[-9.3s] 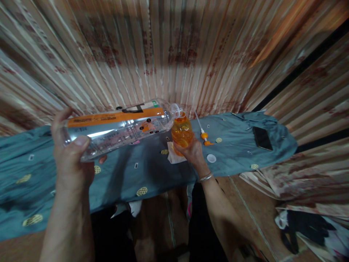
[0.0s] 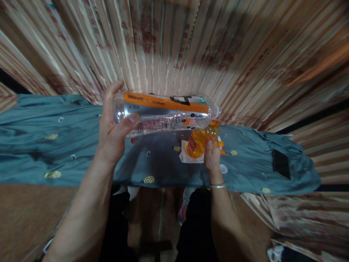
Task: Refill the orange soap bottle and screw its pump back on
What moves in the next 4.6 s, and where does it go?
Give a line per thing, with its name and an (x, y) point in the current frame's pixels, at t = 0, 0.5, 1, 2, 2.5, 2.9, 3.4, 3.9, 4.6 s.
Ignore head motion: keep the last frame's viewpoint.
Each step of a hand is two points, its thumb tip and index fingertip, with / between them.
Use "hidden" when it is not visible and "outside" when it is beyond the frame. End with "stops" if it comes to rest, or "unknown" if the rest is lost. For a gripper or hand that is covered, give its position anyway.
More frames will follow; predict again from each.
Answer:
large clear plastic bottle with orange label: hidden hidden (167, 119) (176, 135) (177, 142) (163, 138) (148, 134) (142, 129) (130, 135)
orange soap bottle: (203, 139) (203, 138) (204, 135) (206, 136) (206, 135) (206, 133) (202, 134) stops
right hand: (209, 139)/(203, 137) (203, 140)/(203, 137) (190, 141)/(203, 136) stops

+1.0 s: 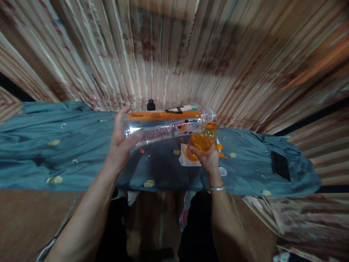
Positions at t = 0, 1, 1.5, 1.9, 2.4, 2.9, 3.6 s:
large clear plastic bottle with orange label: (166, 124) (175, 139) (176, 145) (163, 142) (148, 139) (142, 134) (131, 140)
left hand: (145, 131)/(132, 109) (162, 162)/(156, 144) (167, 176)/(162, 153) unknown

